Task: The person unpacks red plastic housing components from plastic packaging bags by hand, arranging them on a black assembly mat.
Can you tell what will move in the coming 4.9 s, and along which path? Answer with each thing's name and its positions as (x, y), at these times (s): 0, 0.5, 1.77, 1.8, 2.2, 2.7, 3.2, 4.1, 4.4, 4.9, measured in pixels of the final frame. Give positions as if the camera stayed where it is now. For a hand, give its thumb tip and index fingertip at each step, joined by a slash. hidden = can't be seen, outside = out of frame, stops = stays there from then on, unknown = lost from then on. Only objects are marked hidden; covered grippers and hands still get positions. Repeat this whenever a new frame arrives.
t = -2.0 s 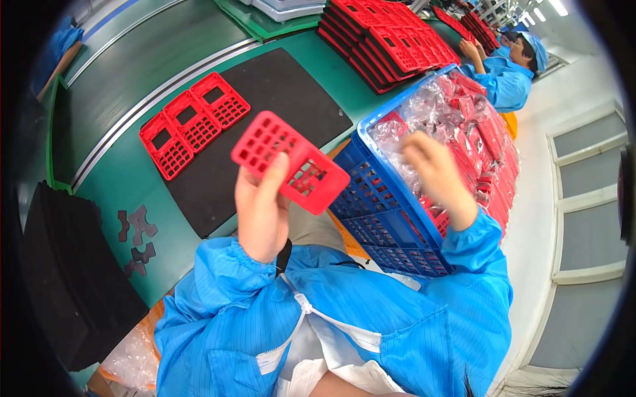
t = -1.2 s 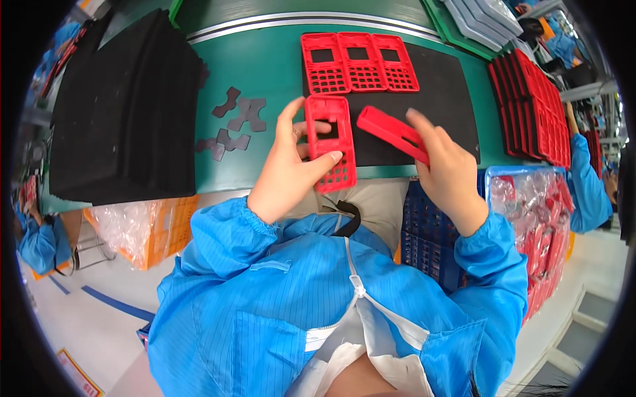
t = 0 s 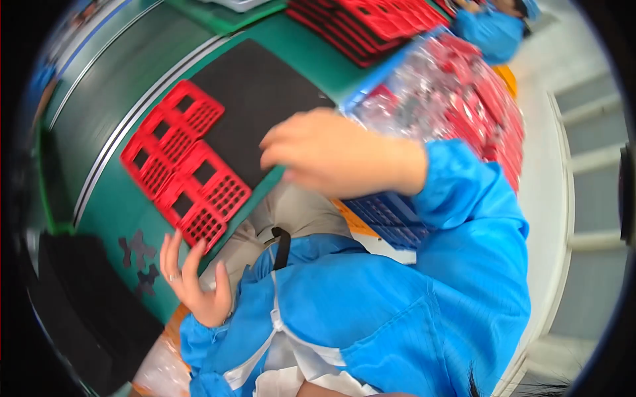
red plastic housing: hidden hidden (313, 221) (315, 222) (343, 219) (259, 209) (218, 177) (297, 194) (279, 122) (242, 148)
red plastic housing: hidden hidden (307, 242) (309, 243) (331, 234) (267, 223) (237, 164) (276, 220) (197, 216) (189, 168)
clear plastic bag: hidden (462, 106) (379, 121) (379, 121) hidden hidden hidden hidden hidden hidden
beige spacer piece: hidden hidden (320, 176) (324, 178) (347, 170) (433, 115) (417, 127) stops
left hand: (218, 264)/(203, 244) (272, 250)/(276, 241) (320, 235)/(305, 189) (323, 238)/(307, 191) (338, 239)/(331, 205) (240, 221)/(253, 186) (207, 191)/(220, 155) (247, 189)/(281, 178) (167, 210)/(186, 206) (177, 193)/(176, 149)
right hand: (299, 170)/(280, 157) (470, 113)/(474, 97) (396, 109)/(390, 106) (369, 133)/(368, 132) (355, 178)/(364, 181) (435, 102)/(441, 105) (345, 195)/(352, 206) (330, 204)/(314, 210) (275, 121)/(273, 98) (232, 195)/(186, 131)

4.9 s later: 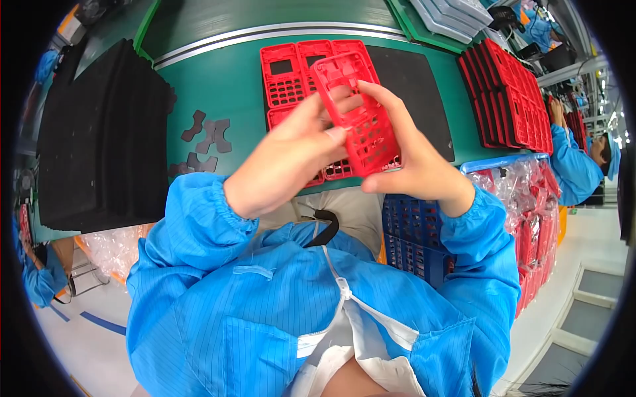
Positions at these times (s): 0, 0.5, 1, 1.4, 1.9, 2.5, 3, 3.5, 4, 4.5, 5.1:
red plastic housing: (390, 159) (390, 159) (390, 159) (388, 134) (432, 91) (420, 81) stops
red plastic housing: (356, 114) (386, 70) (391, 73) stops
red plastic housing: hidden hidden hidden hidden hidden hidden hidden (487, 228) (386, 235) (397, 235) (399, 193)
red plastic housing: hidden hidden hidden hidden hidden hidden hidden (480, 232) (383, 242) (398, 244) (402, 189)
clear plastic bag: hidden hidden hidden hidden hidden hidden (538, 221) (497, 214) (480, 184) hidden hidden
left hand: (343, 124)/(349, 89) (301, 89)/(301, 59) (282, 72)/(288, 52) (301, 96)/(306, 69) (302, 92)/(303, 71) (276, 73)/(285, 57) (254, 61)/(270, 42) (445, 253)/(447, 193) (401, 222)/(407, 207) (409, 235)/(412, 195) (390, 163)/(400, 152)
right hand: (369, 164)/(367, 85) (389, 85)/(387, 66) (450, 103)/(450, 94) (394, 196)/(391, 169) (441, 122)/(439, 119) (465, 115)/(467, 97) (540, 222)/(550, 216) (533, 192)/(534, 186) (477, 194)/(477, 186) (464, 197)/(459, 200) (455, 225)/(456, 224)

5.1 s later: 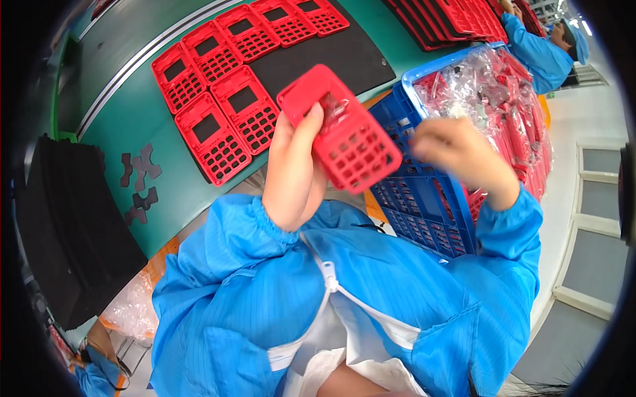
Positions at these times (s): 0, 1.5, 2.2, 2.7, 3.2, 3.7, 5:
red plastic housing: (333, 134) (305, 87) (296, 82) stops
red plastic housing: (340, 128) (365, 49) (376, 55) (355, 66) (331, 75) (325, 67) (325, 67)
left hand: (308, 107)/(320, 91) (315, 92)/(318, 80) (291, 57)/(300, 47) (262, 108)/(265, 62) (248, 167)/(232, 112) (237, 166)/(217, 117) (320, 128)/(320, 107)
right hand: (420, 144)/(423, 141) (374, 17)/(368, 15) (392, 52)/(391, 38) (372, 92)/(365, 60) (342, 115)/(316, 62) (478, 91)/(479, 73) (423, 69)/(421, 80)

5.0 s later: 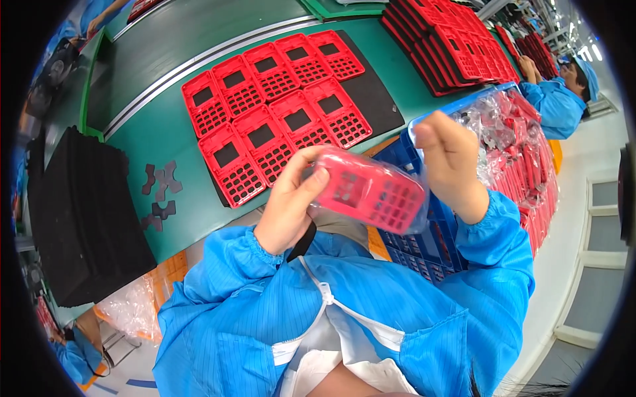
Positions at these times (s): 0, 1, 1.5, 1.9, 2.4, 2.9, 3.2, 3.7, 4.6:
red plastic housing: (366, 191) (365, 187) (341, 235) (355, 221) (320, 168) (288, 136) (329, 147) (398, 84) (366, 98)
red plastic housing: (366, 181) (364, 177) (341, 227) (342, 211) (316, 174) (274, 132) (308, 143) (259, 167) (173, 203)
clear plastic bag: (374, 192) (465, 197) (443, 150) hidden hidden hidden hidden hidden hidden
black spacer piece: hidden (300, 172) (353, 186) (367, 190) (426, 166) (470, 147) (452, 150) hidden hidden
left hand: (326, 172)/(330, 151) (313, 175)/(331, 156) (342, 214)/(359, 202) (362, 231)/(359, 191) (300, 147)/(332, 140) (253, 118)/(283, 101) (281, 128)/(321, 115) (246, 162)/(270, 136) (179, 200)/(178, 175)
right hand: (421, 121)/(420, 131) (527, 133)/(526, 150) (435, 167)/(426, 156) (418, 165)/(422, 163) (424, 168)/(430, 159) (478, 154)/(487, 148) (370, 187)/(344, 161) (406, 97)/(421, 67) (364, 102)/(382, 72)

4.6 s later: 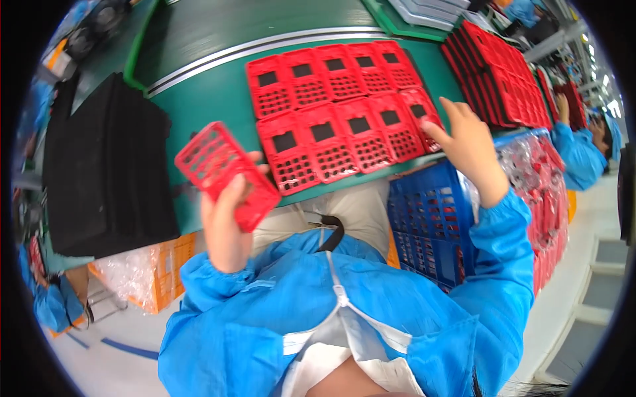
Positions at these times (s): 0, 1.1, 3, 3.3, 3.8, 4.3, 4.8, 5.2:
red plastic housing: (228, 176) (435, 75) (449, 86) (301, 83) (272, 75) (262, 72) (254, 71) (266, 66)
black foam mat: (89, 164) (37, 145) (334, 107) (334, 107) (334, 107) (353, 110) (342, 114) (352, 109)
left hand: (237, 175)/(237, 149) (50, 191)/(45, 173) (257, 143)/(244, 119) (241, 76)/(227, 58) (278, 104)/(257, 96) (261, 85)/(238, 73) (244, 94)/(241, 82) (274, 95)/(255, 63)
right hand: (424, 124)/(443, 100) (445, 89)/(438, 86) (456, 88)/(446, 95) (309, 55)/(300, 52) (283, 93)/(270, 71) (439, 91)/(450, 90) (432, 114)/(436, 121) (440, 120)/(443, 118)

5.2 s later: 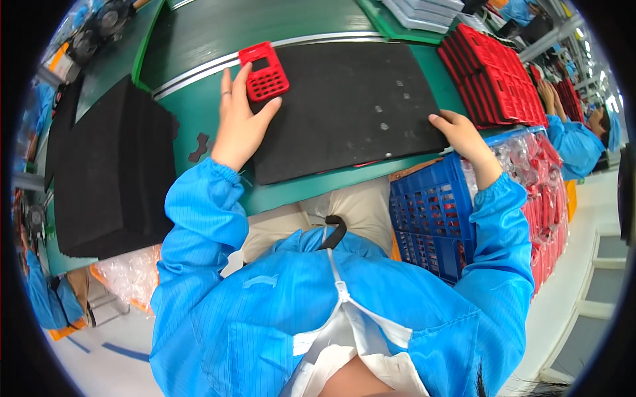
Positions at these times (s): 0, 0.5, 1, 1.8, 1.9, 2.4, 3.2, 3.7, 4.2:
nested pair of red plastic housings: hidden hidden hidden (547, 200) (554, 195) (528, 198) (393, 190) (401, 205) (376, 229)
clear plastic bag: hidden hidden hidden (550, 199) (556, 194) (529, 196) (402, 189) (520, 169) hidden
left hand: (272, 98)/(252, 69) (241, 95)/(240, 82) (279, 156)/(284, 128) (387, 199)/(400, 198) (385, 192)/(398, 192) (381, 198)/(392, 199) (373, 196)/(375, 179) (379, 207)/(378, 176) (388, 228)/(383, 194)
right hand: (430, 114)/(433, 113) (565, 159)/(565, 155) (530, 164)/(536, 153) (562, 187)/(563, 189) (569, 186)/(569, 184) (527, 209)/(537, 188) (428, 169)/(433, 166) (531, 160)/(533, 158) (460, 155)/(462, 160)

